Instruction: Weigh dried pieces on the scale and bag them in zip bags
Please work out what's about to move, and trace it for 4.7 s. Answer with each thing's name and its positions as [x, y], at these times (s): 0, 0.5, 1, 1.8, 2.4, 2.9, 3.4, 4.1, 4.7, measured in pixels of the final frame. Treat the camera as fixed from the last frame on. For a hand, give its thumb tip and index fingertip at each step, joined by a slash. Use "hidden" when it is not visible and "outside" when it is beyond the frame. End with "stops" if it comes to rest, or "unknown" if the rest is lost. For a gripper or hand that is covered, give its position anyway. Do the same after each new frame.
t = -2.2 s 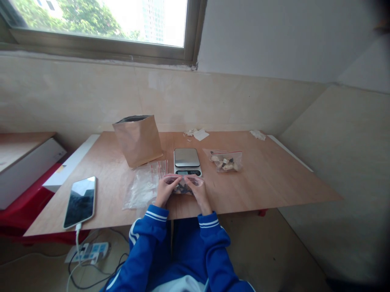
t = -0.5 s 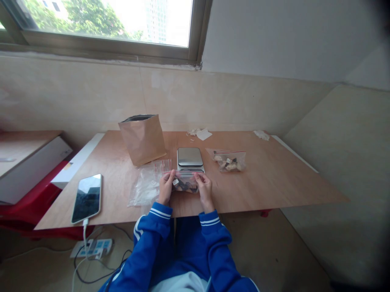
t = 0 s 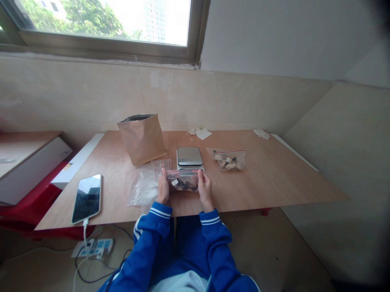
zip bag filled with dried pieces: [183, 181] [197, 182] [234, 171] stops
brown kraft paper pouch: [143, 140] [143, 140] [143, 140] [146, 140] [155, 160] stops
right hand: [201, 171]/[193, 172] [217, 167]/[211, 173] [248, 166]/[250, 165] [245, 173]/[238, 187] [180, 176]/[168, 176] unknown

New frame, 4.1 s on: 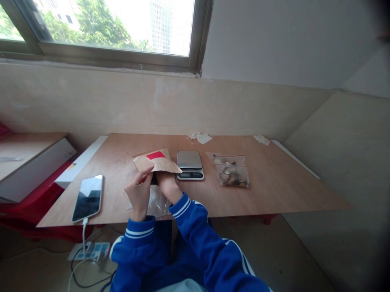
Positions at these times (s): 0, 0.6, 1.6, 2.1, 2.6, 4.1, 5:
handful of dried brown pieces: hidden [158, 177] [193, 157] [189, 158] [188, 159] [188, 155] [188, 155]

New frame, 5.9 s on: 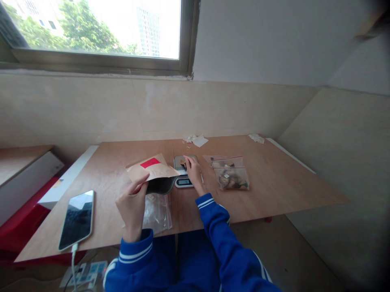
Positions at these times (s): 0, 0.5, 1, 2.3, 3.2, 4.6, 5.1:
right hand: [188, 159]/[183, 157] [191, 161]/[186, 152] [195, 173]/[191, 169] [193, 161]/[192, 160] [203, 169]/[205, 168] [198, 165]/[193, 165] [153, 186]/[144, 182]

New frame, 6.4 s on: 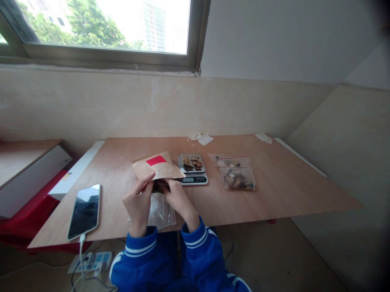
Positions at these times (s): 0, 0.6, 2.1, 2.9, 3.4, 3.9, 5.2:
dark dried piece: hidden hidden hidden hidden [198, 177] [208, 160] [198, 157]
right hand: [162, 185]/[153, 179] [202, 169]/[203, 167] [156, 186]/[149, 179] [156, 184]/[153, 184] [206, 170]/[197, 173] [206, 157]/[208, 156] unknown

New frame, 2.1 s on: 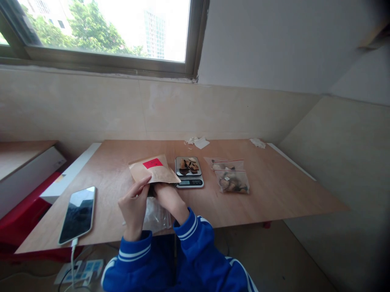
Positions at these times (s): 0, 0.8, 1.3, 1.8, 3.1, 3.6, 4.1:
brown kraft paper pouch: [154, 172] [153, 171] [153, 171] [153, 170] [153, 170] [152, 170] [147, 156]
dark dried piece: hidden hidden [194, 179] [204, 163] [194, 160] stops
left hand: [148, 183]/[148, 177] [147, 182]/[146, 176] [145, 181]/[144, 175] [145, 180]/[145, 174] [144, 178]/[144, 172] [143, 161]/[140, 157] [127, 148]/[119, 149]
right hand: [153, 188]/[145, 181] [153, 186]/[149, 186] [202, 173]/[193, 176] [202, 160]/[204, 159] unknown

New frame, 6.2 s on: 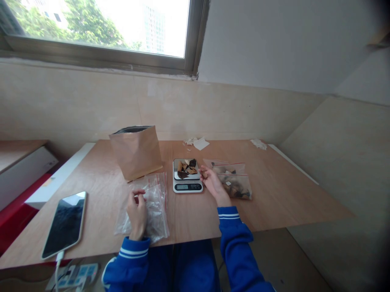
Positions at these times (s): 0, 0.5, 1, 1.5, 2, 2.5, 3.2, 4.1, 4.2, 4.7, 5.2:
empty clear zip bag: [146, 208] [146, 208] [146, 208] [146, 208] [146, 208] [146, 208] [146, 208] [153, 203] [155, 202] [162, 186] [164, 184]
left hand: [141, 195]/[144, 193] [141, 195]/[144, 193] [141, 195]/[145, 193] [164, 197]/[160, 204] [163, 199]/[160, 205] [162, 199]/[160, 205] [162, 199]/[160, 205] [177, 202]/[176, 208] [176, 202]/[175, 210] [158, 180]/[158, 190] [160, 175]/[163, 182]
right hand: [205, 169]/[202, 169] [196, 173]/[196, 175] [200, 171]/[197, 169] [206, 188]/[202, 181] [207, 188]/[204, 182] [206, 177]/[204, 173] [208, 183]/[204, 178] [179, 198]/[175, 192] [180, 195]/[177, 187] [198, 171]/[197, 169] [195, 172]/[197, 171]

